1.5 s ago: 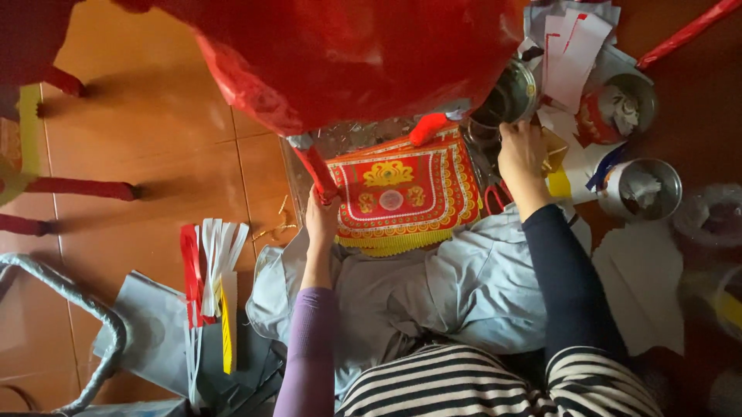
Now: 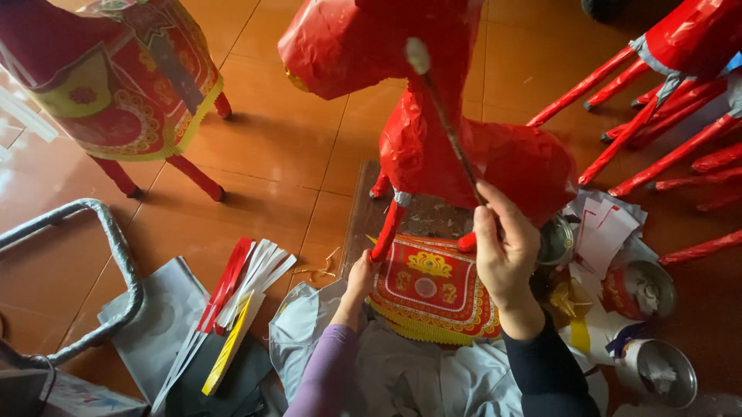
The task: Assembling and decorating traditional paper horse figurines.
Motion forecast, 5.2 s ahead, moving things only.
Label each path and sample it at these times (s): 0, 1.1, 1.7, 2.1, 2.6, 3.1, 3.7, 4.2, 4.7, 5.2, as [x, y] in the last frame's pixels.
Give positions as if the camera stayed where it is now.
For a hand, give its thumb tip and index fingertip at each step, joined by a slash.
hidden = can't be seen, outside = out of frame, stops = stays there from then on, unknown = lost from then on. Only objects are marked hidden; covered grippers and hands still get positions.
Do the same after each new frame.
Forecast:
wooden glue brush: [450, 130] [423, 208] [574, 230] [408, 201] [569, 222] [559, 239] [542, 275] [447, 278] [448, 253] [460, 282]
left hand: [380, 259]/[373, 255] [387, 254]/[382, 246] [390, 252]/[386, 244] [390, 250]/[385, 242] [391, 250]/[386, 240] [390, 252]/[386, 239] [406, 292]/[411, 270] [405, 312]/[410, 274] [403, 302]/[410, 272] [407, 302]/[407, 274]
right hand: [479, 209]/[479, 185] [444, 251]/[439, 240] [554, 264]/[553, 257] [425, 239]/[425, 235] [557, 261]/[549, 257] [567, 252]/[569, 250] [563, 305]/[556, 295] [465, 301]/[461, 289] [466, 282]/[461, 268] [478, 312]/[473, 294]

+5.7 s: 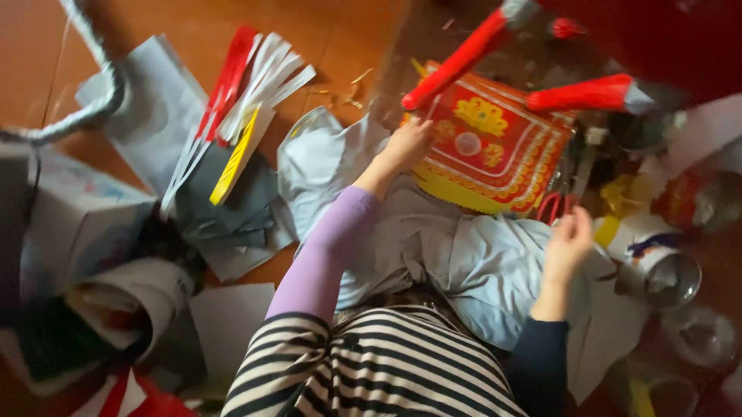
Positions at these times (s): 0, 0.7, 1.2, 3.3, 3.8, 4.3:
long white paper strip: hidden hidden [220, 103] hidden hidden outside
left hand: [426, 143]/[431, 122] [244, 84]/[245, 85] [265, 95]/[257, 86] unknown
right hand: [567, 216]/[574, 205] [381, 245]/[383, 215] [305, 270]/[286, 259] [314, 252]/[297, 240] [317, 253]/[300, 242] [318, 245]/[303, 230]

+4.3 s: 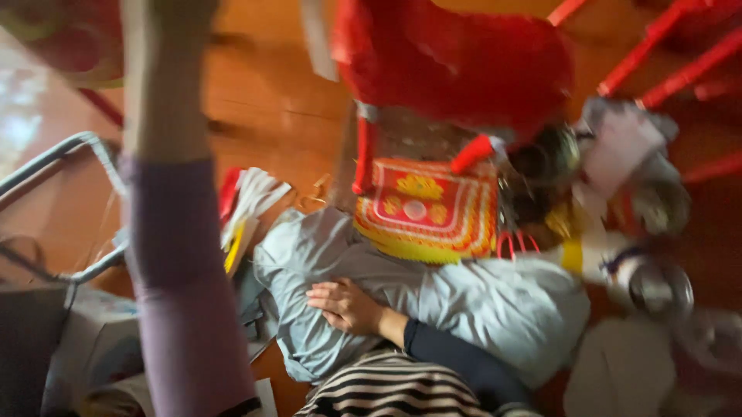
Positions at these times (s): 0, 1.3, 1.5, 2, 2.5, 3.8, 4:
small serrated white paper cutout: hidden hidden hidden [667, 284] [571, 256] [445, 244] [440, 246]
right hand: [327, 312]/[311, 301] [637, 274]/[644, 267] [640, 272]/[639, 274] [646, 263]/[647, 261] [582, 278]/[583, 279] [455, 253]/[454, 245] [452, 253]/[451, 248]

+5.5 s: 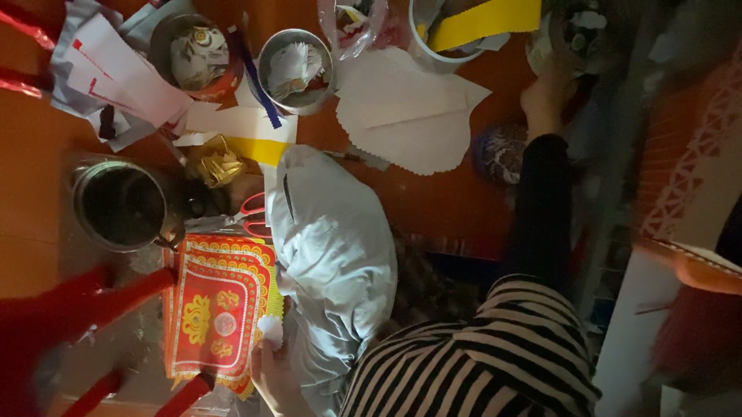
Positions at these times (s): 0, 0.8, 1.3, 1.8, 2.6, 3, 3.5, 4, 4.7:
small serrated white paper cutout: [270, 330] [266, 323] [267, 325] [266, 325] [264, 344] [73, 251] [96, 267] [117, 281] outside
shallow round tin of paper scraps: [579, 32] [583, 32] [597, 22] [558, 55] [494, 110] [494, 110] hidden hidden hidden
left hand: [262, 342]/[272, 336] [264, 337]/[269, 333] [269, 338]/[272, 339] [258, 339]/[266, 334] [274, 351]/[273, 346] [305, 364]/[325, 355] [300, 351]/[321, 344] [290, 358]/[307, 348] outside
right hand: [537, 75]/[552, 45] [585, 48]/[584, 43] [592, 37]/[593, 28] [556, 73]/[552, 72] [258, 340]/[254, 338] [85, 244]/[74, 242] [132, 263]/[111, 249] [144, 288]/[142, 285] outside

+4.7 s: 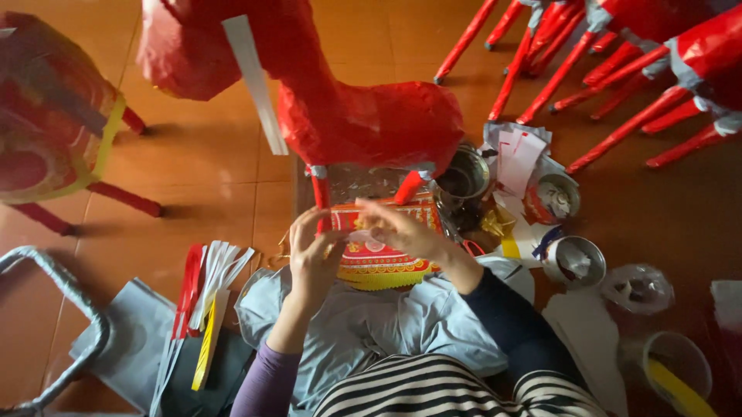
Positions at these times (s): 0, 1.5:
small serrated white paper cutout: [357, 235] [273, 26]
left hand: [344, 240]/[341, 232] [259, 62]/outside
right hand: [370, 231]/[354, 218] [285, 32]/[307, 16]

